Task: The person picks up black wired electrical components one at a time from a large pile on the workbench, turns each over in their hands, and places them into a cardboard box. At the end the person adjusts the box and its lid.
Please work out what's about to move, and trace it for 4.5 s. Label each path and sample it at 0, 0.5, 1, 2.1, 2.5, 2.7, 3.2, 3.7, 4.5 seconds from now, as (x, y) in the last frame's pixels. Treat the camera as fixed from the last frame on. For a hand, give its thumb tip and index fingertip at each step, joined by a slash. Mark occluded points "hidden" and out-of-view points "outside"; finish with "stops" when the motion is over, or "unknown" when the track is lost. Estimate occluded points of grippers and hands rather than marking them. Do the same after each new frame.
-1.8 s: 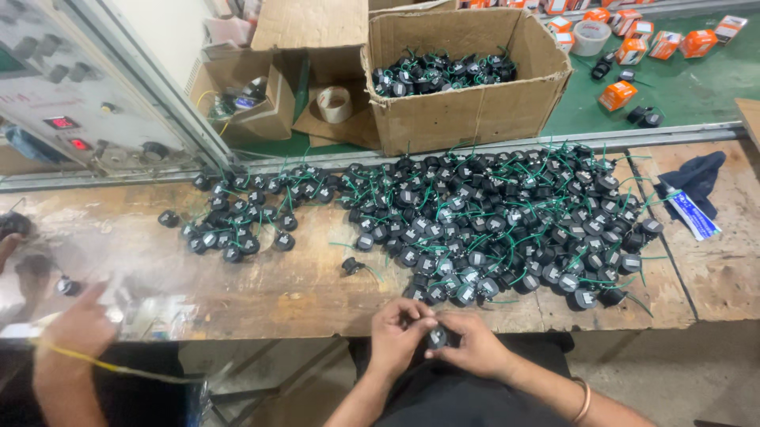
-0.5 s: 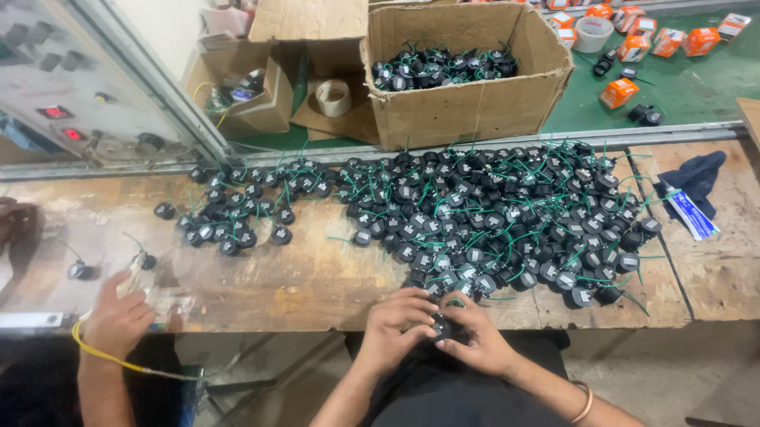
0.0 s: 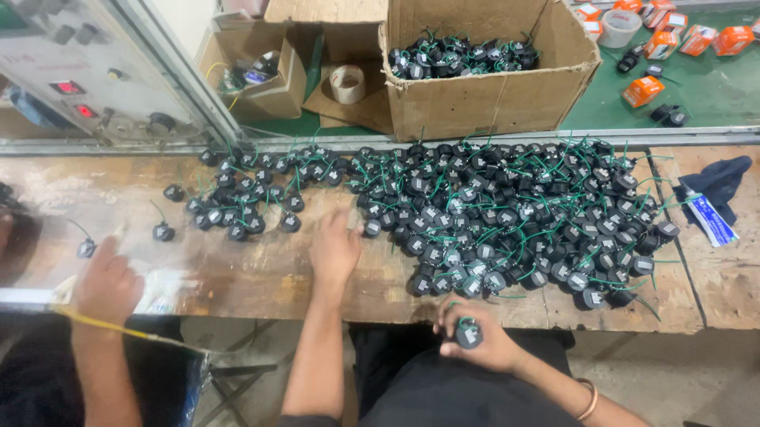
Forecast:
black component with green wire: (469, 334) (480, 314) (473, 326) hidden hidden hidden hidden hidden hidden
bunch of black wired components: (241, 211) (241, 211) (241, 211) (241, 211) (241, 211) (247, 213) (299, 212) (362, 246) (359, 253)
bunch of black wired components: (310, 167) (310, 167) (310, 167) (310, 167) (310, 167) (310, 167) (310, 167) (310, 167) (323, 188)
left hand: (357, 229)/(347, 213) (368, 263)/(369, 259) (435, 288)/(435, 285) (350, 260)/(347, 259) (326, 258)/(308, 249) (283, 215)/(241, 204) (322, 209)/(293, 190) (375, 251)/(354, 227) (326, 199)/(312, 182)
right hand: (441, 355)/(455, 337) (453, 322)/(447, 286) (443, 340)/(443, 304) (500, 55)/(503, 27) (487, 301)/(481, 301) (451, 352)/(450, 350) (417, 339)/(412, 339) (398, 326)/(383, 319) (403, 341)/(394, 334)

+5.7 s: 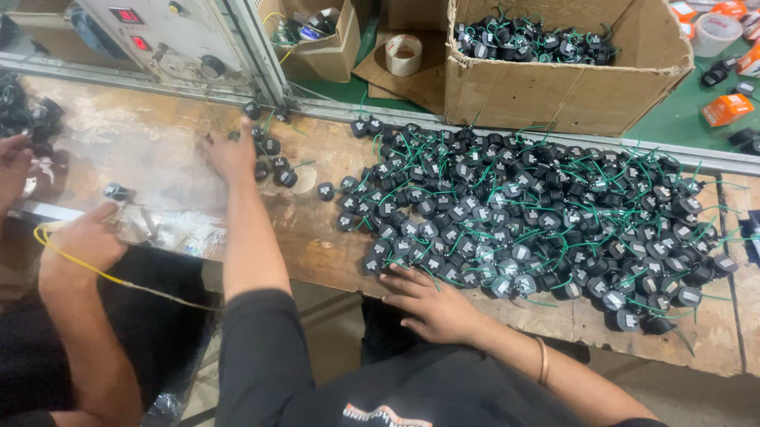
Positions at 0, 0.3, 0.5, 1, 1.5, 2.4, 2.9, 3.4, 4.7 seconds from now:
bunch of black wired components: (266, 154) (314, 167) (351, 178) (350, 167) hidden hidden hidden hidden hidden
left hand: (246, 118)/(206, 117) (319, 133)/(319, 126) (358, 158)/(357, 137) (326, 281)/(306, 257) (353, 274)/(329, 259) (337, 249)/(301, 230) (346, 233)/(341, 224) (346, 238)/(350, 234) (363, 239)/(352, 235)
right hand: (407, 326)/(387, 301) (407, 329)/(388, 302) (409, 330)/(388, 305) (408, 330)/(389, 313) (435, 342)/(424, 335) (447, 329)/(437, 320) (459, 333)/(444, 323) (449, 313)/(437, 282) (445, 315)/(428, 299)

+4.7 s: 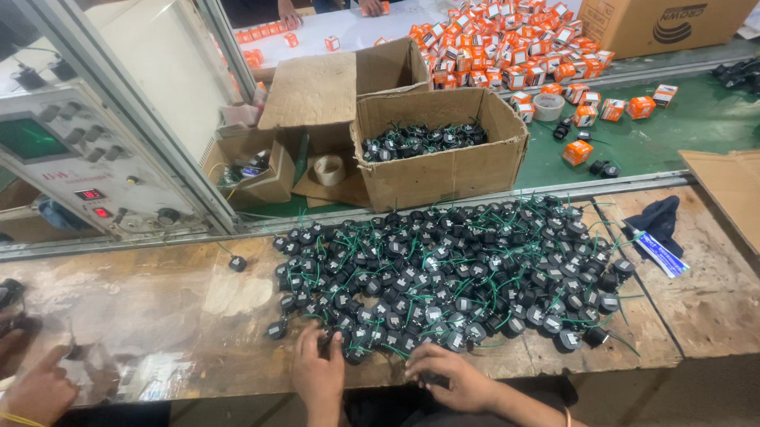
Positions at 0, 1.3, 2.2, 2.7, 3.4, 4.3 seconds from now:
black component with green wire: (324, 344) (433, 377) (448, 387) (453, 375) (458, 381) (451, 380)
black component with green wire: hidden (337, 358) (333, 358) (375, 366) (440, 378) hidden
left hand: (335, 335)/(323, 334) (433, 377)/(419, 374) (348, 353)/(336, 342) (322, 322)/(323, 316) (435, 382)/(427, 373) (253, 343)/(174, 383)
right hand: (430, 389)/(408, 376) (426, 389)/(423, 373) (437, 407)/(431, 402) (435, 390)/(427, 375) (438, 401)/(433, 367) (447, 398)/(436, 380)

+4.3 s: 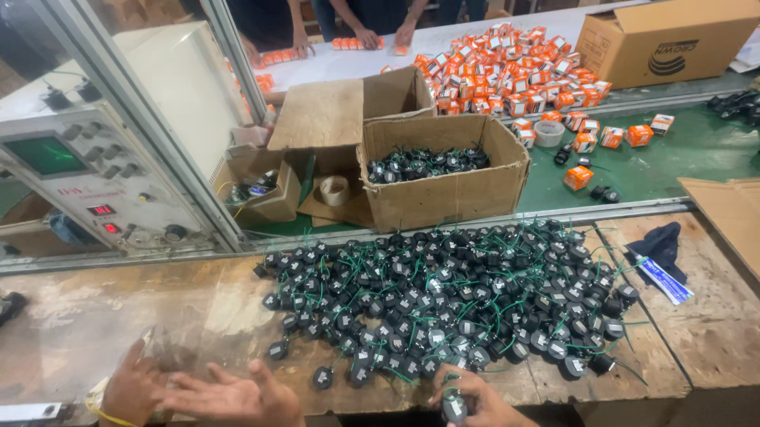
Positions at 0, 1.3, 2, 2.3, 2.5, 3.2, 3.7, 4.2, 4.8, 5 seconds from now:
black component with green wire: (454, 407) (450, 395) (459, 396) (445, 227) (428, 134) hidden hidden hidden hidden hidden
black component with green wire: hidden hidden hidden hidden hidden (326, 374) (420, 387) (448, 387) (444, 401) (440, 417)
left hand: (254, 363)/(172, 404) (131, 394)/(105, 385) (295, 368)/(237, 368) (351, 364)/(340, 354) (347, 359)/(339, 350) (332, 366)/(324, 358) (407, 383)/(404, 375) (447, 392)/(440, 385) (337, 371)/(334, 347) (347, 368)/(338, 351)
right hand: (449, 426)/(438, 406) (450, 423)/(425, 396) (447, 422)/(445, 404) (433, 247)/(436, 228) (412, 149)/(418, 134) (443, 414)/(426, 392) (444, 419)/(429, 372) (438, 402)/(432, 382) (436, 413)/(423, 391) outside/(422, 423)

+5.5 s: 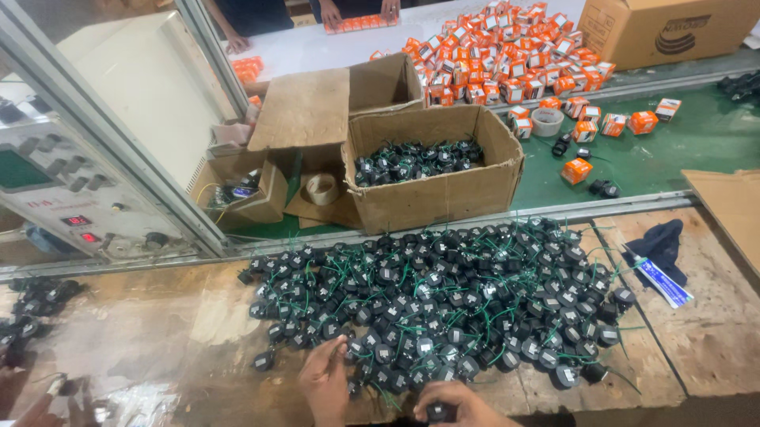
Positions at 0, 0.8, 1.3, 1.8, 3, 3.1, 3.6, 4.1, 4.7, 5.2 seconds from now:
black component with green wire: (441, 412) (434, 399) (443, 415) hidden (435, 416) (434, 419) (425, 143) hidden hidden hidden
black component with green wire: (343, 352) (390, 391) (424, 419) hidden hidden hidden hidden hidden hidden hidden
black component with green wire: hidden hidden hidden (346, 367) (409, 394) (408, 395) (424, 165) hidden hidden hidden
black component with green wire: hidden hidden hidden (350, 394) (350, 394) (350, 394) (353, 397) (356, 399) (440, 399) (435, 418)
left hand: (343, 347)/(339, 338) (421, 382)/(424, 376) (425, 407)/(414, 403) (331, 370)/(330, 354) (437, 403)/(424, 377) (437, 405)/(420, 380) (346, 378)/(346, 363) (370, 400)/(356, 383) (429, 390)/(435, 383) (431, 402)/(410, 390)
right hand: outside/(424, 416) (432, 418)/(426, 376) outside/(424, 401) outside outside/(422, 400) outside/(418, 408) (409, 158)/(415, 143) (409, 188)/(402, 159) (430, 425)/(416, 384) outside/(430, 409)

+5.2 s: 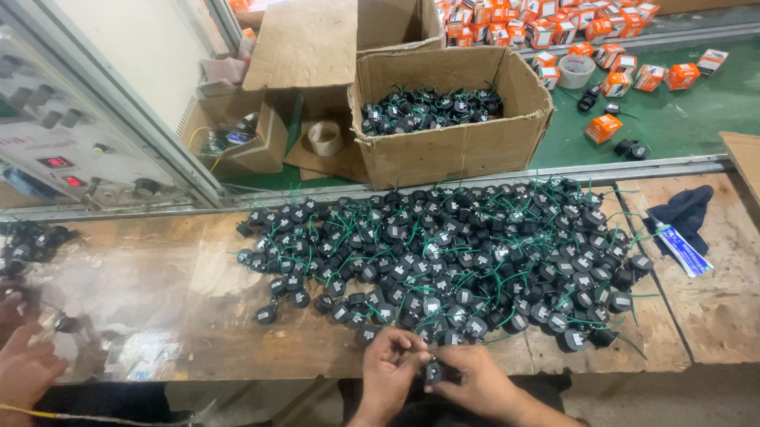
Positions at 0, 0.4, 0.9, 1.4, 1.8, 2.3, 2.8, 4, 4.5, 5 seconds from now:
black component with green wire: (435, 371) (446, 369) (448, 364) (447, 360) (450, 366) (449, 364) (467, 349) (468, 363) (464, 373) (473, 376)
black component with green wire: hidden hidden hidden hidden (370, 303) (378, 318) (382, 316) (452, 354) hidden hidden
left hand: (431, 357)/(411, 345) (365, 297)/(368, 286) (358, 288)/(358, 282) (390, 295)/(392, 286) (444, 354)/(456, 341) (403, 330)/(391, 316) (368, 310)/(388, 303) (444, 361)/(443, 348) (440, 373)/(438, 356) (392, 294)/(392, 277)
right hand: (430, 390)/(429, 362) (436, 380)/(425, 354) (438, 375)/(431, 356) (435, 381)/(429, 337) (441, 379)/(440, 341) (430, 377)/(435, 354) (451, 358)/(443, 343) (447, 380)/(447, 345) (447, 385)/(446, 358) (438, 385)/(453, 376)

